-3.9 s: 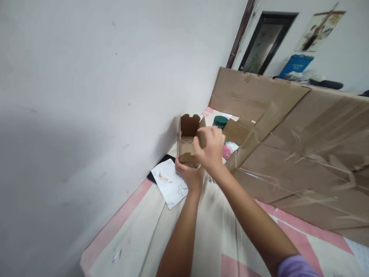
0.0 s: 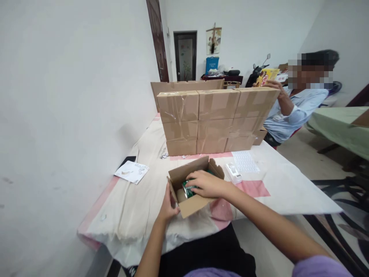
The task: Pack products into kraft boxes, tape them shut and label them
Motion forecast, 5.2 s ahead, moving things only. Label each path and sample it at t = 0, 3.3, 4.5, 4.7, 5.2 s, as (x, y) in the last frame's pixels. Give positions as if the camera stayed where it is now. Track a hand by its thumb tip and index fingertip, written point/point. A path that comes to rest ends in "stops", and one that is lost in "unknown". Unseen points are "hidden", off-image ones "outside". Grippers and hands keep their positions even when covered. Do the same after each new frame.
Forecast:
small kraft box: (195, 185) (198, 177) (199, 163) stops
left hand: (181, 209)/(170, 178) (197, 186)/(191, 172) (199, 169)/(195, 159) (198, 169)/(196, 160) (224, 184)/(227, 185)

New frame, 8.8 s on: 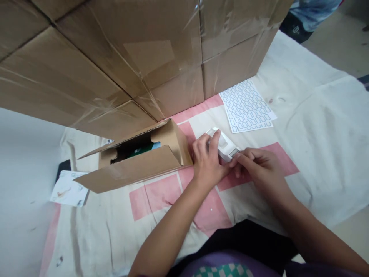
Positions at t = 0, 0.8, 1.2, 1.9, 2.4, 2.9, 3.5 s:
left hand: (237, 156)/(218, 131) (238, 156)/(219, 131) (239, 157)/(219, 131) (238, 157)/(219, 132) (238, 156)/(218, 132) (234, 157)/(219, 134) (231, 160)/(245, 155)
right hand: (234, 154)/(250, 172) (235, 156)/(238, 169) (231, 157)/(242, 171) (231, 155)/(242, 172) (232, 156)/(239, 172) (232, 156)/(246, 171) (240, 155)/(251, 168)

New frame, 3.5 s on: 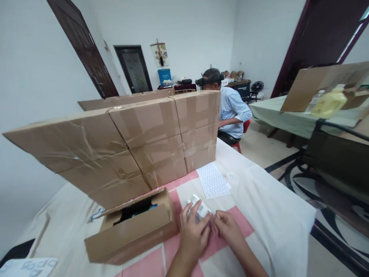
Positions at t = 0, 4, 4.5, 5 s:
left hand: (205, 221)/(212, 214) (239, 217)/(238, 227) (240, 217)/(239, 227) (230, 268)/(228, 257)

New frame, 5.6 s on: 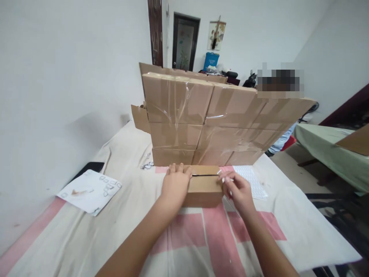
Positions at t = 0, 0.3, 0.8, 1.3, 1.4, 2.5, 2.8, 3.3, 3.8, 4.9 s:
small kraft box: (199, 186) (209, 195) (213, 197) (209, 198) (207, 198) (207, 195) (207, 195) (206, 194) (205, 193) (205, 190)
strip of clear tape: (223, 175) (209, 160) (205, 160) (211, 165) (212, 165) (210, 163) (206, 165) (205, 166) (209, 167) (205, 164)
left hand: (188, 176)/(188, 170) (205, 191)/(199, 190) (208, 192)/(201, 177) (208, 192)/(205, 171) (209, 192)/(207, 167) (207, 177)/(209, 166) (203, 165)/(202, 160) (200, 161)/(198, 160) (201, 161)/(200, 160) (198, 159)/(197, 161)
right hand: (225, 177)/(223, 184) (208, 158)/(213, 166) (204, 158)/(208, 165) unknown

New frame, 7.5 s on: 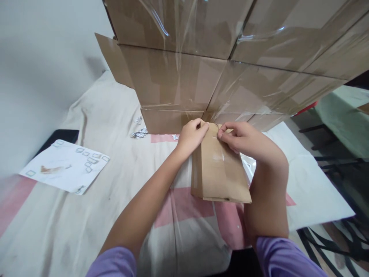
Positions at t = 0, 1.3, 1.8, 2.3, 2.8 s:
strip of clear tape: (219, 132) hidden hidden (219, 133) (220, 140)

